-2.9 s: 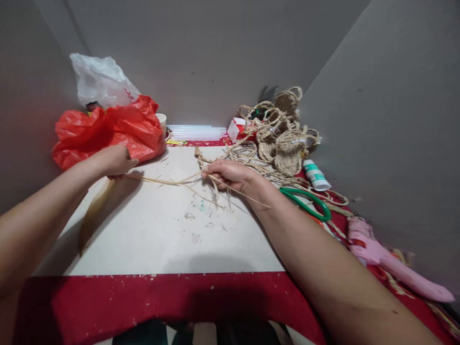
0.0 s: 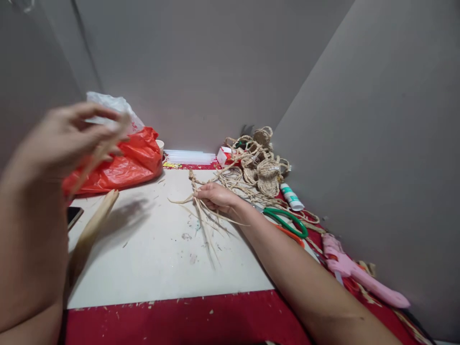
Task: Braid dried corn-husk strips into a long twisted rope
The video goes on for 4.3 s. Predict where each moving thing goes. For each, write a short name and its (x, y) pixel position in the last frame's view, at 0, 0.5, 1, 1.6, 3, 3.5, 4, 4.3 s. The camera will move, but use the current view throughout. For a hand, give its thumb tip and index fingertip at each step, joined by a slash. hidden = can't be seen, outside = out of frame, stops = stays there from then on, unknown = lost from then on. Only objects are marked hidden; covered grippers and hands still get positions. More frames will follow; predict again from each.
thin corn-husk strip: (181, 193) (164, 189) stops

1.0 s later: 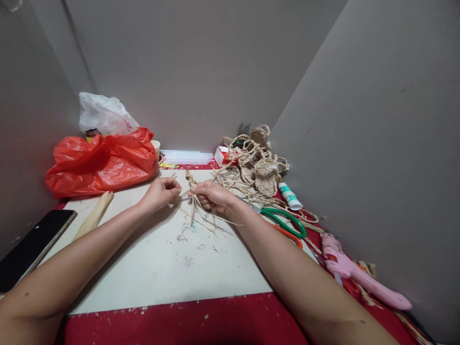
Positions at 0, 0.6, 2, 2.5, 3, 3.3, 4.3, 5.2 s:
left hand: (183, 192)/(180, 192) (190, 193)/(186, 190) (186, 194)/(189, 195) (193, 192)/(189, 197) (193, 190)/(188, 196) (191, 194)/(187, 199) unknown
right hand: (189, 191)/(190, 195) (191, 192)/(192, 196) (191, 193)/(195, 197) (190, 192)/(198, 196) (191, 193)/(197, 194) (189, 195)/(196, 196) (196, 198)/(201, 204) (195, 181)/(201, 192)

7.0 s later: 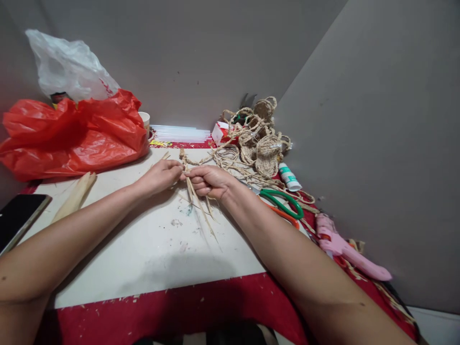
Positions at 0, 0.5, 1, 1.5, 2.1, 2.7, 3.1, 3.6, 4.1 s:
left hand: (184, 169)/(181, 176) (187, 180)/(183, 186) (187, 181)/(184, 184) (186, 180)/(180, 184) (188, 177)/(184, 180) (187, 181)/(183, 186) (186, 187)/(184, 189) (189, 183)/(185, 190) (188, 180)/(188, 187)
right hand: (186, 175)/(184, 177) (188, 183)/(188, 189) (187, 182)/(189, 189) (191, 182)/(192, 191) (193, 160)/(199, 173) (185, 176)/(195, 182) (183, 178)/(195, 180) (190, 176)/(191, 179) (187, 182)/(191, 186)

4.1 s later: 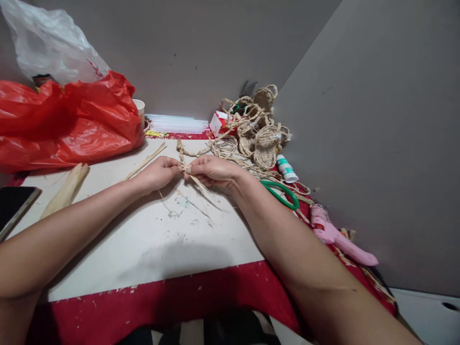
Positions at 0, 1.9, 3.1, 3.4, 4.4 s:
braided corn-husk rope: (183, 163) (177, 185) (182, 170) (180, 165) (179, 166)
thin corn-husk strip: (147, 161) (149, 173) (184, 219) (168, 225) (199, 193)
right hand: (184, 173)/(188, 178) (153, 152)/(155, 148) (188, 192)/(191, 199) (182, 194)/(186, 200) (209, 157)/(211, 164)

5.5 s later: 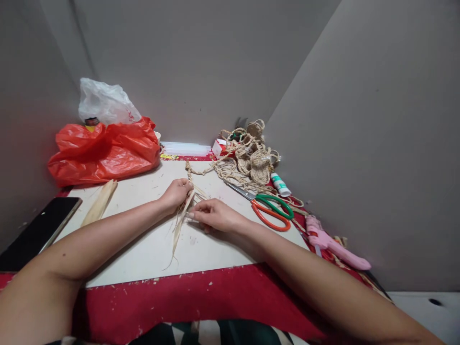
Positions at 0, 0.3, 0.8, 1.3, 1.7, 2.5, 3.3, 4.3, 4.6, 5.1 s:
thin corn-husk strip: (180, 220) (181, 221) (176, 263) (176, 263) (176, 263) (176, 263) (176, 263) (177, 271) (173, 231) (186, 195)
left hand: (195, 185)/(192, 190) (195, 185)/(192, 189) (196, 185)/(193, 188) (196, 186)/(195, 192) (193, 185)/(192, 190) (191, 186)/(190, 191) (190, 187)/(190, 191) (173, 223)/(160, 228) (166, 232)/(169, 237) (186, 193)/(185, 194)
right hand: (189, 215)/(192, 220) (185, 219)/(187, 227) (200, 181)/(198, 184) (191, 183)/(202, 189) (193, 184)/(203, 189) (192, 185)/(200, 192) (192, 186)/(194, 188) (194, 187)/(207, 186) (193, 188)/(205, 188) (192, 184)/(202, 187)

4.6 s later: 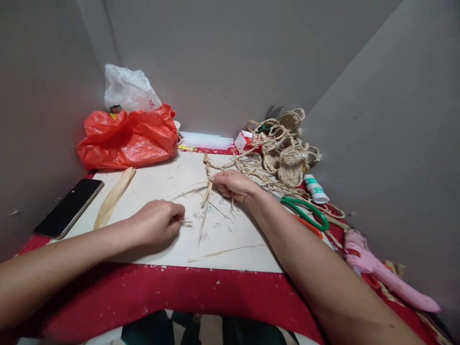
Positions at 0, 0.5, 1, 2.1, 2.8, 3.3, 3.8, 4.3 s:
thin corn-husk strip: (184, 222) (201, 187) (182, 199) (217, 210) (218, 208) (222, 210) (225, 198) (223, 199)
left hand: (176, 222)/(179, 228) (201, 186)/(200, 186) (202, 183)/(201, 186) (212, 180)/(207, 167) (205, 171)/(203, 161) (215, 178)/(212, 185) (212, 178)/(214, 181) (212, 180)/(211, 187)
right hand: (208, 181)/(222, 182) (208, 177)/(219, 181) (207, 176)/(214, 179) (206, 174)/(211, 176) (209, 174)/(211, 173) (210, 175)/(216, 172) (211, 176)/(214, 174) (214, 181)/(214, 184)

